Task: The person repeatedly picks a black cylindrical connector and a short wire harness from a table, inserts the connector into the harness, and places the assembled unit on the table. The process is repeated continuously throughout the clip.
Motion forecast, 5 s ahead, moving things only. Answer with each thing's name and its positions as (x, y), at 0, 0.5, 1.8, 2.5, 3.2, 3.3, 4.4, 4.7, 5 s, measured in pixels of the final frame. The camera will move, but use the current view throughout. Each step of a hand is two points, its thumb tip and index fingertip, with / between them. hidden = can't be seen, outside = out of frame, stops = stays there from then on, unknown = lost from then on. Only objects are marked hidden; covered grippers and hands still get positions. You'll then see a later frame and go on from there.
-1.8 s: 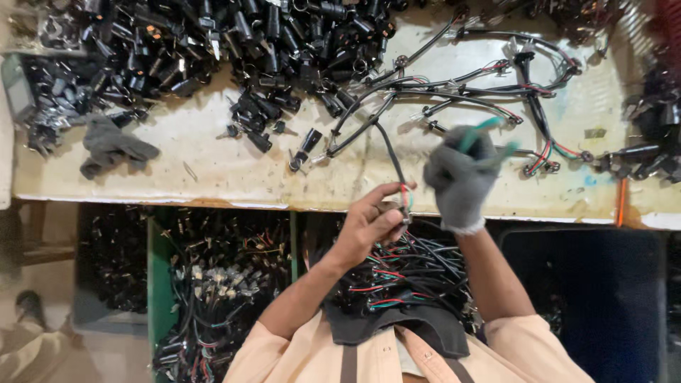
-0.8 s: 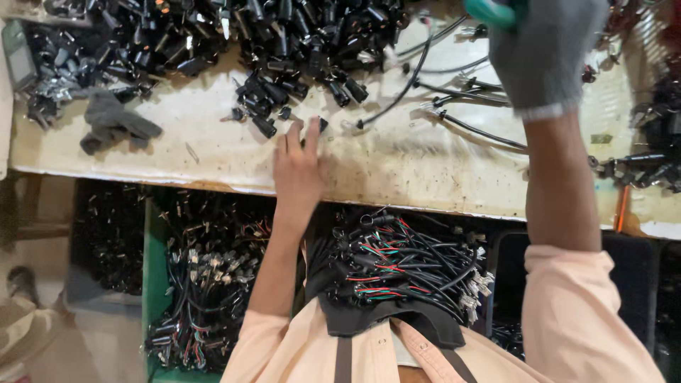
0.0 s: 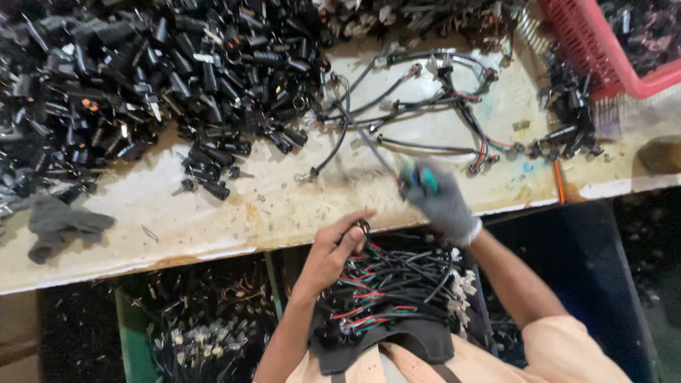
teal-handled pliers: (421, 178) (394, 217) (412, 234) (396, 234) (443, 141) (396, 124) (377, 214) (390, 219) (397, 215)
short black wire harness: (378, 154) (338, 193) (341, 186) (341, 188) (392, 286) (393, 307) hidden hidden hidden
short black wire harness: (342, 136) (342, 136) (342, 136) (342, 136) (342, 136) (342, 136) (340, 187) (339, 206) (346, 208)
black cylindrical connector: (281, 141) (281, 141) (281, 141) (281, 141) (281, 141) (281, 141) (276, 145) (257, 163) (306, 227)
left hand: (363, 230)/(374, 215) (368, 233)/(367, 226) (374, 227)/(378, 218) (368, 234)/(368, 223) (370, 266)/(376, 231) (361, 291)/(363, 271) (282, 160)/(282, 138) (266, 166)/(256, 148) (302, 220)/(314, 215)
right hand: (401, 191)/(400, 177) (374, 229)/(373, 218) (388, 224)/(391, 208) (383, 224)/(383, 216) (412, 150)/(413, 137) (389, 116)/(383, 106) (384, 203)/(379, 190) (394, 210)/(390, 188) (417, 219)/(403, 200)

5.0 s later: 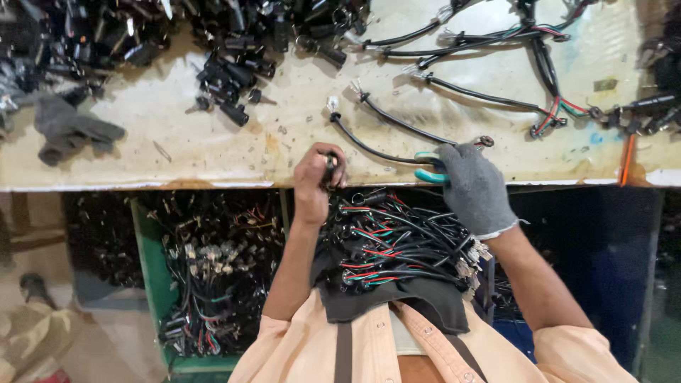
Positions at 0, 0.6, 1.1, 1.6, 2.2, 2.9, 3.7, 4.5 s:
teal-handled pliers: (430, 168) (394, 227) (524, 190) (468, 156) (452, 157) (448, 165) (498, 156) (500, 134)
short black wire harness: (375, 152) (364, 135) (366, 169) (400, 219) hidden hidden hidden hidden
short black wire harness: (410, 129) (410, 129) (410, 129) (413, 124) (406, 110) (346, 128) (334, 172) hidden
short black wire harness: (486, 98) (486, 98) (486, 98) (486, 98) (486, 98) (486, 98) (486, 98) (412, 117)
black cylindrical connector: (330, 167) (376, 188) (386, 204) hidden hidden hidden hidden hidden
black cylindrical connector: hidden hidden hidden hidden (331, 143) (395, 170) hidden hidden
black cylindrical connector: (235, 113) (235, 113) (235, 113) (235, 113) (235, 113) (235, 113) hidden (255, 138)
left hand: (327, 159)/(340, 155) (391, 188)/(400, 174) (401, 212)/(401, 190) (365, 176)/(392, 146) (347, 150)/(336, 126) (406, 173)/(406, 158) (399, 221)/(410, 174) (274, 141)/(254, 108)
right hand: (451, 177)/(441, 153) (408, 208)/(392, 199) (472, 194)/(476, 192) (484, 158)/(475, 137) (455, 166)/(458, 145) (417, 162)/(424, 150) (446, 168)/(448, 171) (490, 136)/(504, 118)

